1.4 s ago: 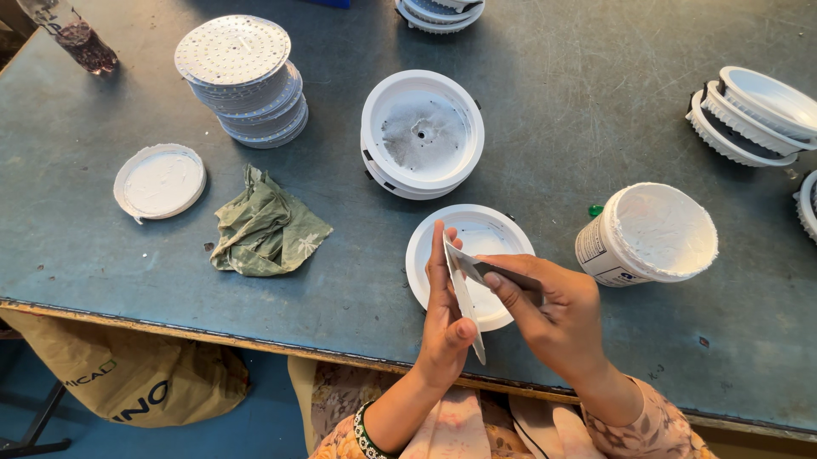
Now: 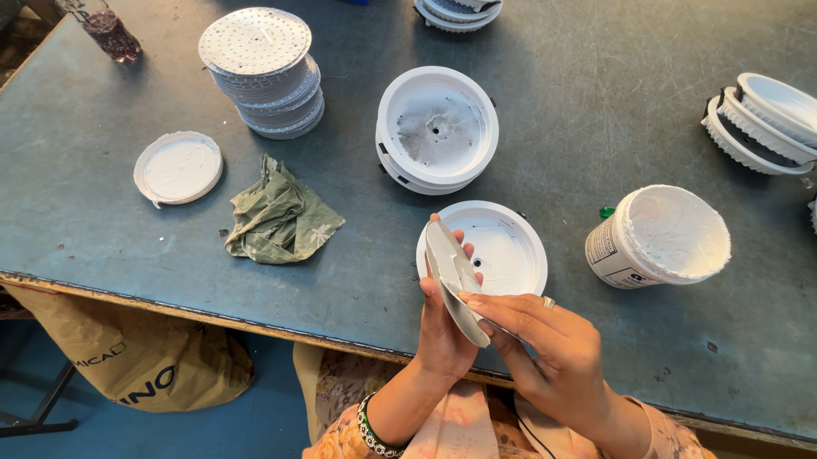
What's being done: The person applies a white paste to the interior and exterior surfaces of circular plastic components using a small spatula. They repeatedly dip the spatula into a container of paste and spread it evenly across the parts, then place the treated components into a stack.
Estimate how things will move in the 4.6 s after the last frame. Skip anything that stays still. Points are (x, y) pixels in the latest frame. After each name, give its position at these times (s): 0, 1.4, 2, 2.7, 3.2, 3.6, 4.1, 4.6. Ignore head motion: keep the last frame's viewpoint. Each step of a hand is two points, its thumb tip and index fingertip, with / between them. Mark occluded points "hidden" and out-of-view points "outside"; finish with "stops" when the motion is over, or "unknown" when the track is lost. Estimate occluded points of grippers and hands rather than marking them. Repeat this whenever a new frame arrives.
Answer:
small metal spatula: (470, 306) (474, 277) (463, 310) (485, 323) (482, 277) (510, 295) (752, 227) (647, 232)
round LED board: (454, 283) (453, 293) (440, 284) (434, 280) (449, 295) (435, 301) (396, 288) (392, 291)
left hand: (418, 286)/(437, 228) (395, 287)/(459, 222) (385, 274)/(435, 217) (370, 271)/(425, 214) (390, 269)/(455, 220) (364, 266)/(435, 222) (295, 280)/(402, 212) (292, 292)/(380, 218)
right hand: (486, 325)/(479, 304) (502, 300)/(485, 279) (481, 328)/(470, 309) (517, 342)/(505, 322) (498, 295)/(491, 281) (526, 312)/(519, 294) (783, 232)/(766, 215) (646, 239)/(636, 236)

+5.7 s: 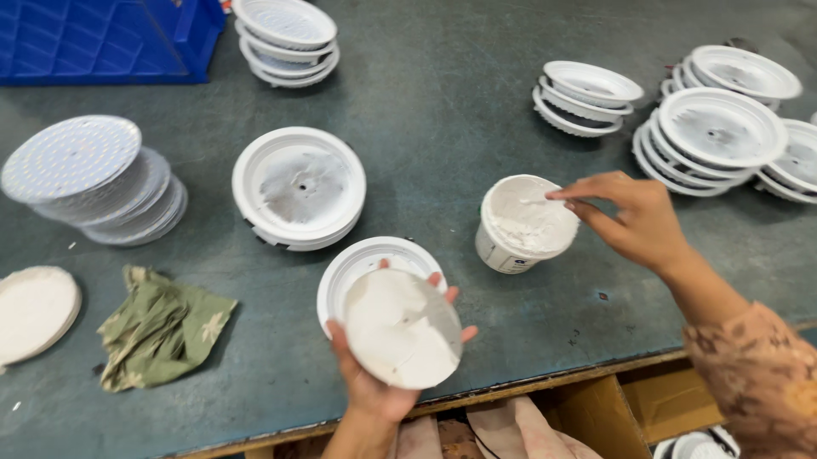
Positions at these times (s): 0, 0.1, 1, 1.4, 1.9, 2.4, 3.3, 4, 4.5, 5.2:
small metal spatula: (549, 200) (549, 220) (409, 371) (396, 344) (396, 333) (402, 316) (391, 346) (404, 327) (388, 311) (384, 363)
round LED board: (402, 328) (408, 321) (365, 334) (360, 347) (366, 356) (365, 352) (351, 348) (359, 333) (359, 335) (354, 329)
left hand: (319, 326)/(388, 263) (321, 308)/(396, 257) (278, 332)/(347, 261) (289, 364)/(344, 264) (290, 374)/(352, 269) (280, 362)/(355, 267) (273, 337)/(347, 268) (295, 320)/(350, 264) (297, 329)/(339, 264) (291, 329)/(335, 261)
right hand: (567, 207)/(555, 188) (566, 226)/(559, 211) (464, 380)/(427, 373) (437, 359)/(407, 350) (436, 343)/(411, 336) (439, 325)/(422, 319) (425, 350)/(402, 348) (431, 341)/(418, 332) (421, 318)/(398, 306) (421, 370)/(399, 361)

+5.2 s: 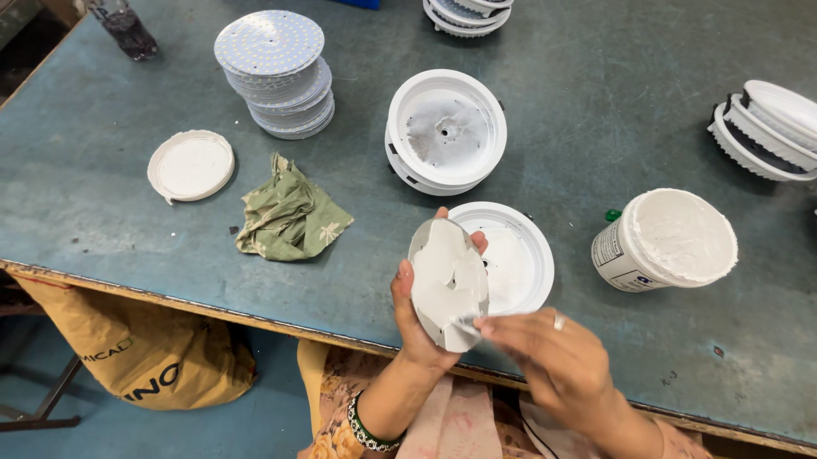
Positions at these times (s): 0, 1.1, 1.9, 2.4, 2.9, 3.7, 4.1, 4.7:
small metal spatula: (472, 324) (548, 296) (622, 300) (585, 305) stops
round LED board: (448, 284) (428, 255) (477, 267) (476, 271) (473, 270) (473, 271) (471, 273) (560, 7)
white round plastic housing: (492, 261) (492, 261) (492, 261) (486, 268) (481, 269) (477, 271) (474, 273) (560, 7)
left hand: (397, 264)/(443, 217) (404, 233)/(453, 180) (515, 313)/(498, 278) (433, 260)/(418, 241) (432, 258)/(414, 230) (431, 262)/(421, 242) (429, 256)/(427, 244) (523, 247)/(531, 230)
right hand: (505, 342)/(489, 325) (578, 308)/(571, 296) (650, 307)/(642, 291) (603, 303)/(602, 299) (595, 303)/(591, 294) (594, 306)/(594, 301) (594, 306)/(591, 302) (601, 302)/(595, 295)

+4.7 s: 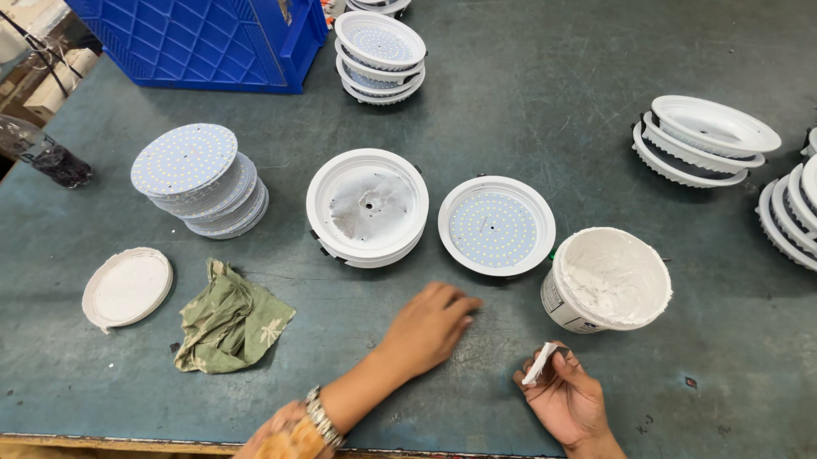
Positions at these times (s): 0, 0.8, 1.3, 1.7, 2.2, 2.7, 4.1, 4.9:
small metal spatula: (543, 363) (544, 356) (535, 349) (541, 358) (541, 358) (561, 381) (430, 405) (608, 281)
white round plastic housing: (368, 203) (368, 203) (362, 202) (355, 193) (369, 203) (450, 370) (454, 393) (456, 386)
left hand: (469, 318)/(475, 299) (487, 194)/(477, 183) (321, 215)/(317, 218) (311, 200)/(299, 196) (314, 198)/(309, 189) (389, 353)/(385, 344) (401, 355)/(405, 341) (403, 352)/(407, 337)
right hand: (563, 357)/(555, 351) (561, 352)/(554, 342) (552, 346)/(548, 340) (559, 354)/(553, 345) (560, 356)/(555, 346) (581, 376)/(572, 367) (447, 456)/(428, 421) (612, 288)/(599, 267)

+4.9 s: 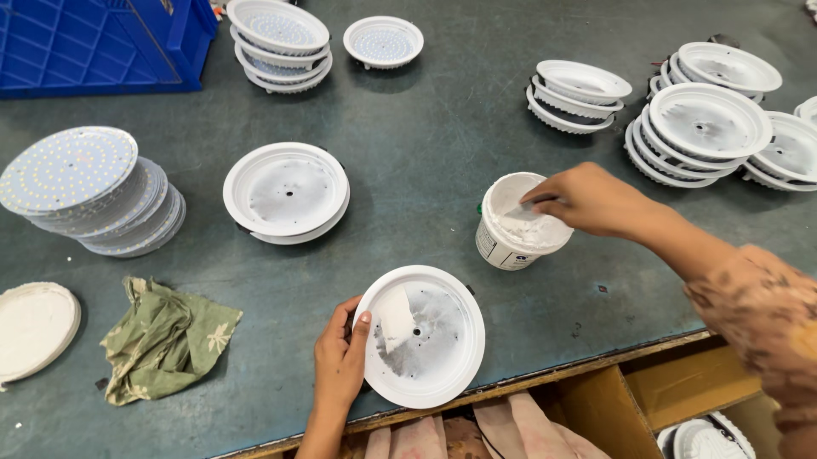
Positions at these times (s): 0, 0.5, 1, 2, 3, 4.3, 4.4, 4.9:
small metal spatula: (530, 207) (515, 225) (542, 197) (419, 312) (409, 319) (408, 307) (422, 319) (382, 306)
right hand: (534, 210)/(521, 196) (533, 230)/(514, 234) (564, 203)/(545, 191) (441, 343)/(420, 317) (438, 334)/(410, 325) (433, 323)/(408, 311) (448, 339)/(422, 324) (412, 307)/(387, 302)

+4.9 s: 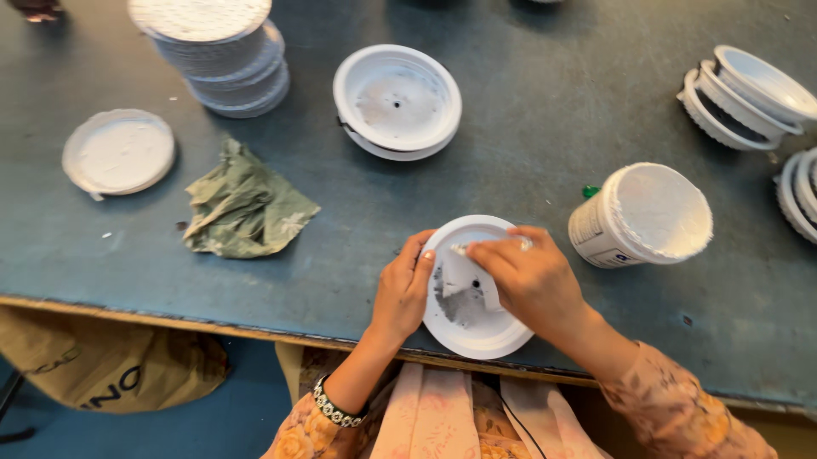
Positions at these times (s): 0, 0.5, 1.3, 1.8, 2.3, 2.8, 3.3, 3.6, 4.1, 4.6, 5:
small metal spatula: (466, 252) (449, 306) (484, 254) (458, 274) (523, 229) (477, 224) (473, 270) (459, 233) (450, 255) (513, 241) (519, 251)
white round plastic housing: (479, 286) (481, 280) (467, 274) (466, 275) (462, 224) (450, 249) (451, 246) (448, 245) (447, 242) (448, 243) (454, 246)
left hand: (428, 249)/(436, 234) (421, 247)/(431, 232) (415, 247)/(423, 229) (409, 247)/(420, 229) (420, 266)/(411, 249) (409, 227)/(405, 216) (401, 222)/(400, 209) (398, 221)/(397, 208) (396, 221)/(394, 207) (402, 219)/(396, 210) (261, 188)/(254, 172)
right hand: (496, 264)/(474, 250) (468, 337)/(449, 315) (495, 265)/(484, 250) (483, 287)/(459, 276) (544, 241)/(531, 221) (489, 233)/(479, 219) (504, 284)/(479, 267) (485, 242)/(466, 229) (481, 270)/(455, 255) (525, 245)/(524, 230) (528, 255)/(526, 240)

